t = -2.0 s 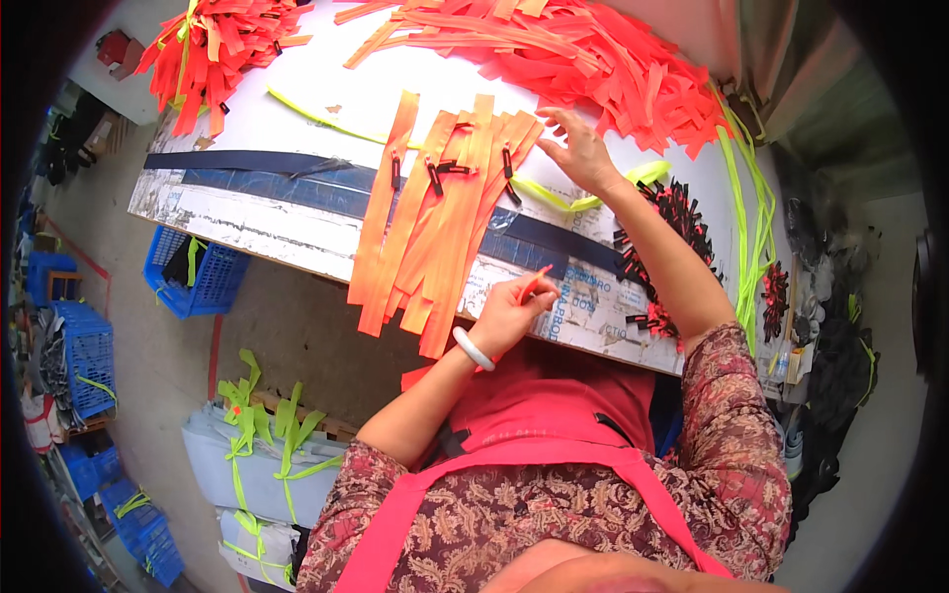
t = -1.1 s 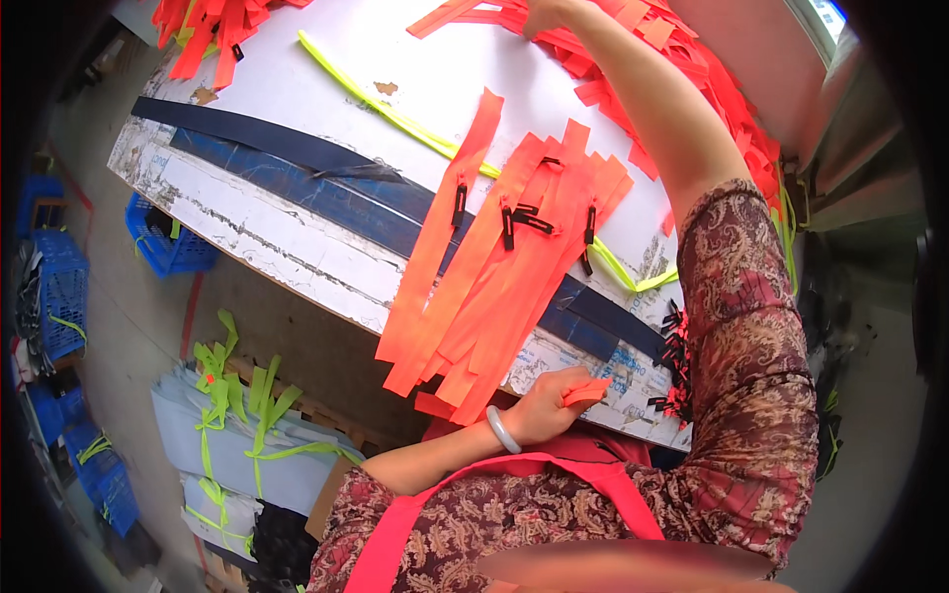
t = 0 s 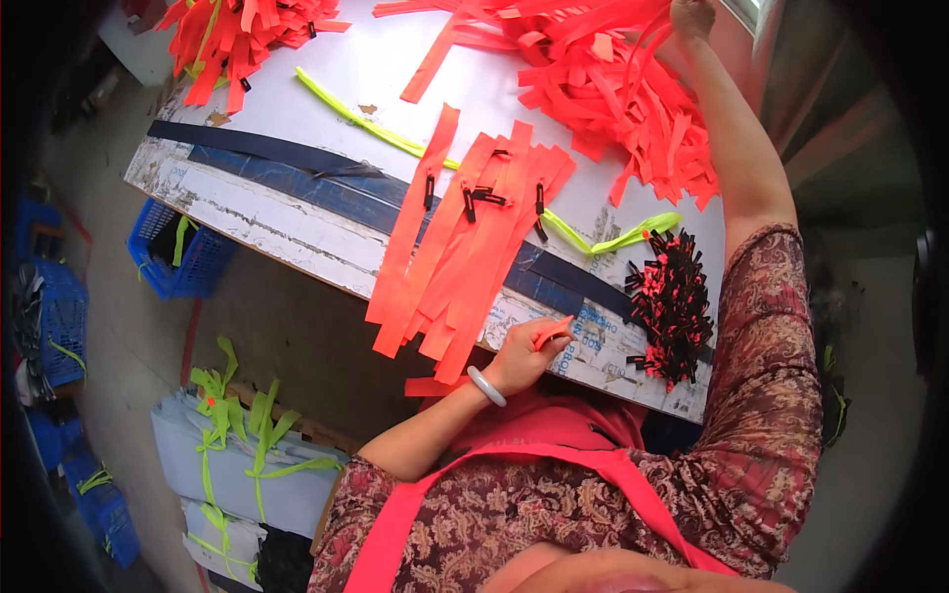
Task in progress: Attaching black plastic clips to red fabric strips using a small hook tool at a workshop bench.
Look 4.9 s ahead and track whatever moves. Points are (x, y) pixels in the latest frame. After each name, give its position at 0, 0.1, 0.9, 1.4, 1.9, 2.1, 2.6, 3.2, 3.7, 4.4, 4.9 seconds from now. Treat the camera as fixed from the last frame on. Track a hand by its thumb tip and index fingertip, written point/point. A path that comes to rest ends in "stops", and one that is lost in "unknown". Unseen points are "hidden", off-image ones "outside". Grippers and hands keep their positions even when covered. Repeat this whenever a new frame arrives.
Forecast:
bundle of red fabric strips: (611, 24) (658, 35) (742, 397) (673, 427) (590, 396) (574, 378) (542, 355) (508, 410) (543, 397) (526, 392) (528, 387)
red fabric strip: (552, 332) (549, 327) (520, 386) (495, 378) (547, 351) (558, 337) hidden hidden hidden hidden hidden
left hand: (567, 342)/(566, 338) (565, 337)/(566, 333) (581, 275)/(604, 288) (513, 276)/(524, 268) (561, 323)/(571, 326) (580, 327)/(580, 316) (573, 318)/(570, 315) (534, 370)/(533, 370) (559, 413)/(552, 400) (563, 377)/(561, 359) (561, 387)/(553, 378)
right hand: outside outside (876, 336)/(868, 336) (712, 362)/(701, 376) (593, 343)/(583, 346) (591, 318)/(576, 316) (543, 381)/(528, 331) (527, 392)/(519, 387) (624, 333)/(600, 301) (563, 361)/(563, 347) (581, 319)/(563, 301)

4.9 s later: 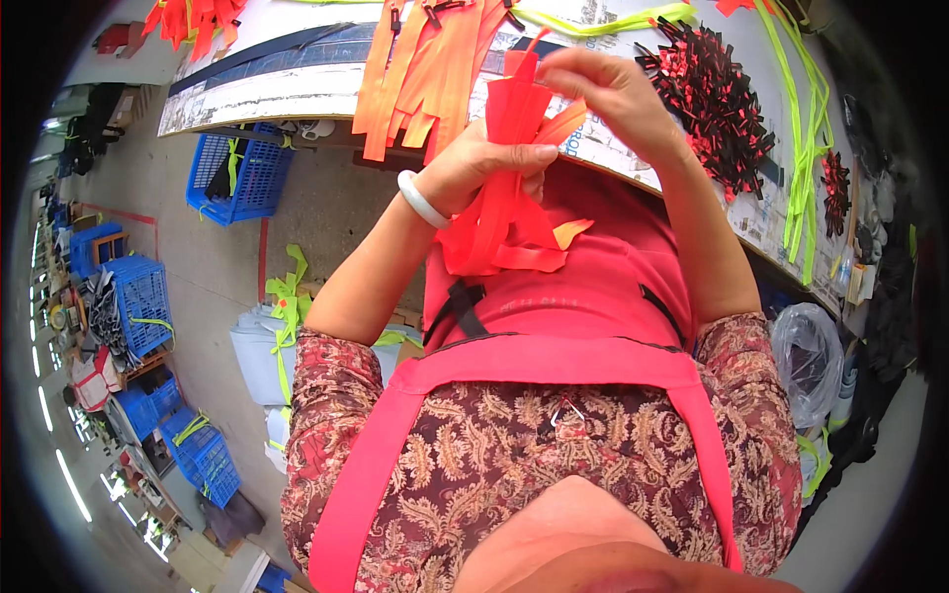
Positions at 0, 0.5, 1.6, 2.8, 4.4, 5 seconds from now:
bundle of red fabric strips: (510, 156) (511, 166) (499, 172) (377, 178) (487, 210) (467, 194)
red fabric strip: hidden hidden hidden (484, 109) (490, 88) (490, 88)
left hand: (552, 153)/(552, 151) (556, 160)/(548, 150) (529, 81)/(539, 94) (398, 169)/(411, 184) (525, 231)/(533, 219) (502, 211)/(518, 206)
right hand: (560, 69)/(540, 59) (540, 73)/(525, 73) (500, 160)/(478, 103) (474, 154)/(462, 133) (514, 186)/(510, 170) (496, 151)/(492, 152)

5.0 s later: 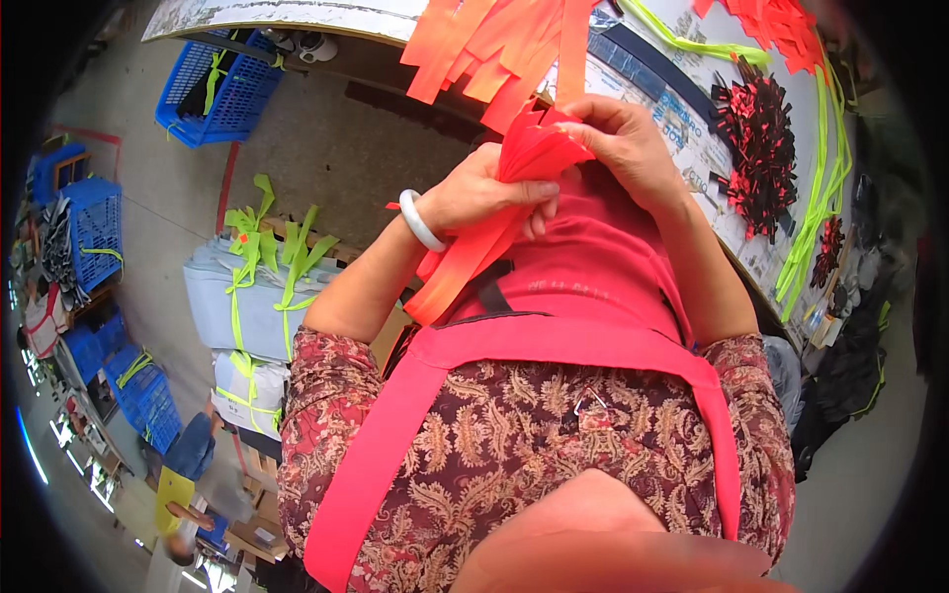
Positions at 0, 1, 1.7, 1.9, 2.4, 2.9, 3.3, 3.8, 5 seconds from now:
bundle of red fabric strips: (522, 163) (515, 183) (539, 84) (572, 92) (567, 115) (590, 156) (581, 152) (585, 165) (575, 148)
handful of black and red clips: hidden hidden hidden hidden hidden hidden hidden (750, 140) (737, 118)
left hand: (563, 193)/(572, 191) (559, 194)/(563, 177) (601, 103)/(606, 93) (630, 129)/(628, 109) (602, 148)/(599, 143) (618, 171)/(612, 163) (606, 189)/(610, 186) (607, 203)/(608, 204) (604, 182)/(602, 181)

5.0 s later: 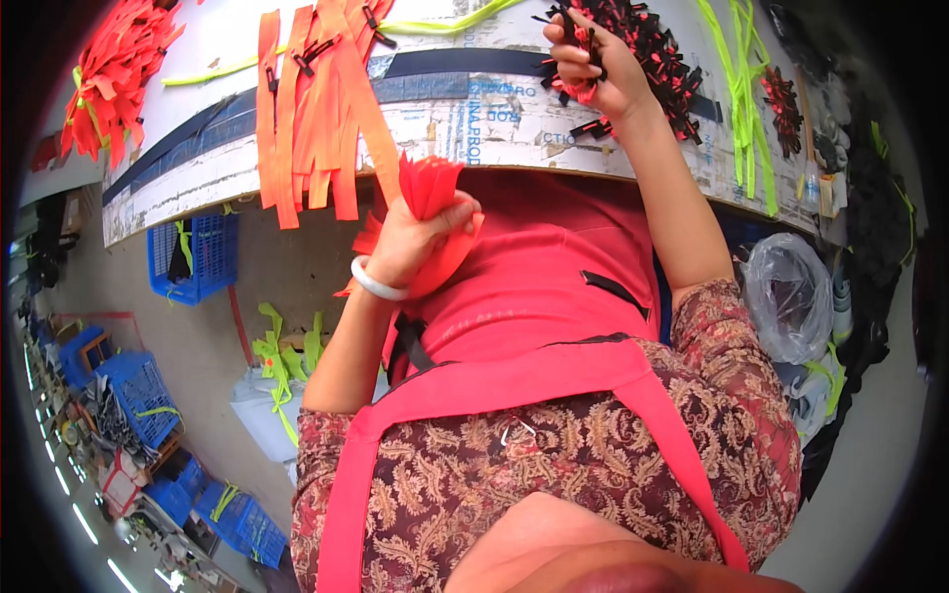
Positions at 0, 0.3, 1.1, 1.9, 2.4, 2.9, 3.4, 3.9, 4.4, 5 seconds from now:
bundle of red fabric strips: (429, 193) (398, 153) (394, 197) (430, 209) (381, 203) (392, 204) (403, 206) (416, 205) (434, 207) (438, 202)
handful of black and red clips: (581, 52) (515, 139) (521, 196) (497, 241) (525, 238) (546, 255) (522, 225) (495, 226) (508, 219) (503, 217)
left hand: (470, 206)/(472, 205) (444, 161)/(450, 149) (444, 202)/(444, 180) (464, 222)/(464, 217) (432, 209)/(430, 202) unknown
right hand: (576, 10)/(559, 23) (486, 103)/(478, 128) (488, 147)/(495, 173) (475, 211)/(473, 218) (494, 204)/(485, 218) (497, 218)/(489, 234) (488, 178)/(469, 188) (468, 200)/(460, 199) (478, 207)/(468, 197) (474, 211)/(462, 198)

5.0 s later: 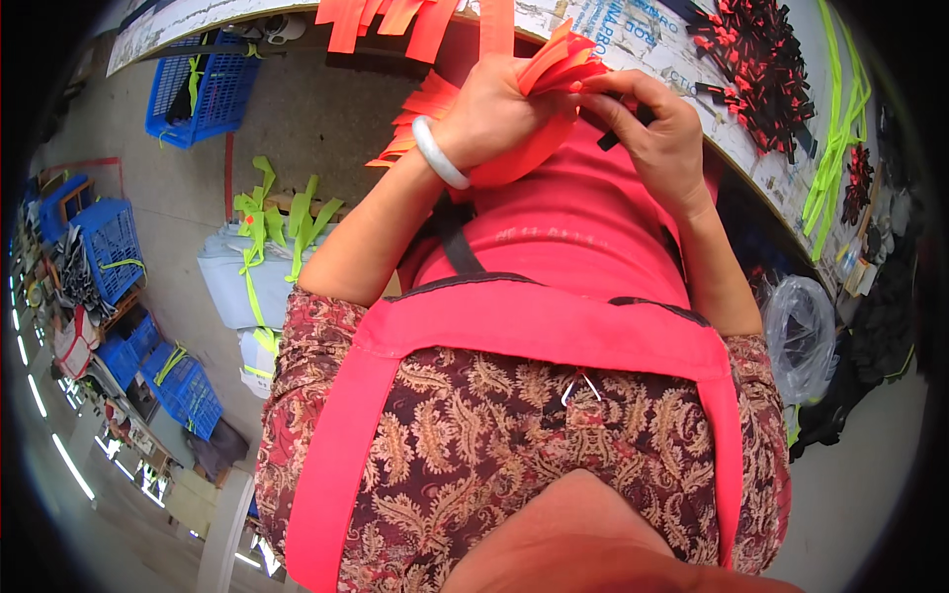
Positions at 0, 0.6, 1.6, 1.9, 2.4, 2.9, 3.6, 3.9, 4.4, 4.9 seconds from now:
bundle of red fabric strips: (552, 77) (508, 49) (493, 49) (499, 54) (526, 61) (533, 63) (527, 69) (532, 79) (534, 79) (510, 55)
handful of black and red clips: (626, 125) (632, 129) (617, 125) (622, 125) (619, 109) (620, 114) (609, 118) (611, 124) (614, 134) (605, 124)
red fabric strip with black clip: hidden hidden (547, 125) (551, 136) hidden hidden hidden hidden (516, 154) (507, 132)
left hand: (572, 101)/(580, 89) (555, 76)/(561, 70) (540, 85)/(542, 83) (547, 96)/(551, 86) (553, 93)/(561, 75) (559, 94)/(565, 78) (558, 98)/(562, 90) (561, 106)/(568, 85) (559, 114)/(572, 95) (552, 93)/(554, 79)
right hand: (595, 103)/(588, 84) (608, 83)/(601, 81) (573, 106)/(573, 102) (578, 107)/(579, 111) (568, 91)/(572, 77) (576, 93)/(581, 80) (562, 103)/(570, 90) unknown

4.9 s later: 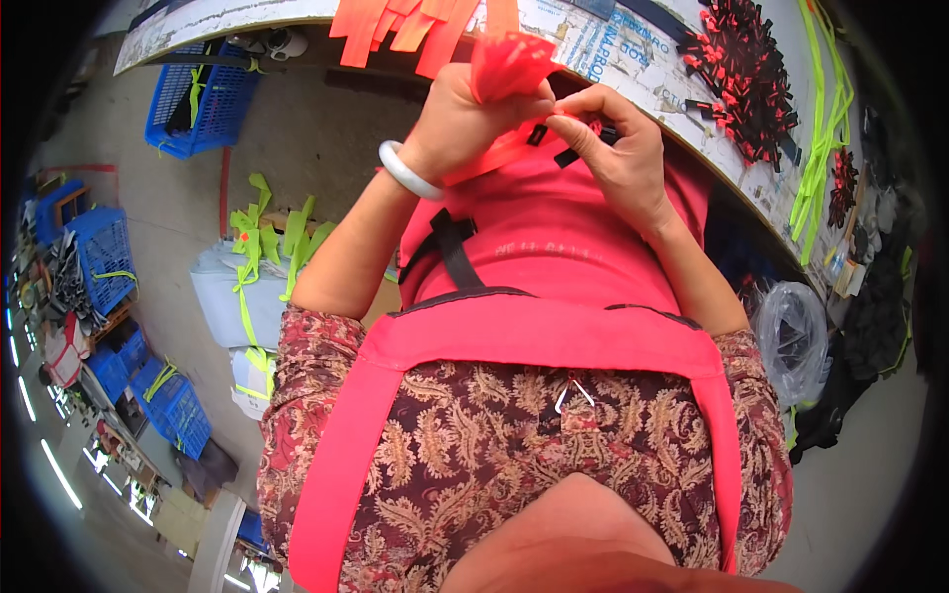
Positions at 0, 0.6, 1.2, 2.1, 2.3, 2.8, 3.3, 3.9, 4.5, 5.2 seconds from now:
bundle of red fabric strips: (509, 74) (331, 72) (479, 64) (499, 62) (508, 68) (553, 125) (524, 85) (524, 86) (516, 85) (532, 96)
handful of black and red clips: (596, 139) outside (556, 67) (599, 113) (593, 120) (598, 119) (603, 117) (625, 123) (607, 118) (605, 120)
red fabric strip with black clip: (512, 145) outside (468, 41) stops
left hand: (547, 110)/(549, 97) (385, 59)/(386, 52) (525, 94)/(526, 85) (546, 91)/(546, 79) (548, 93)/(547, 89) (564, 107)/(554, 95) (558, 122)/(555, 115) (559, 113)/(562, 109) (548, 113)/(554, 103) (557, 123)/(562, 114)
right hand: (555, 125)/(560, 115) outside (518, 55)/(502, 34) (567, 87)/(562, 92) (566, 94)/(565, 95) (551, 107)/(537, 121) (589, 69)/(567, 89) (620, 73)/(594, 72) (574, 105)/(565, 97) (565, 117)/(573, 105)

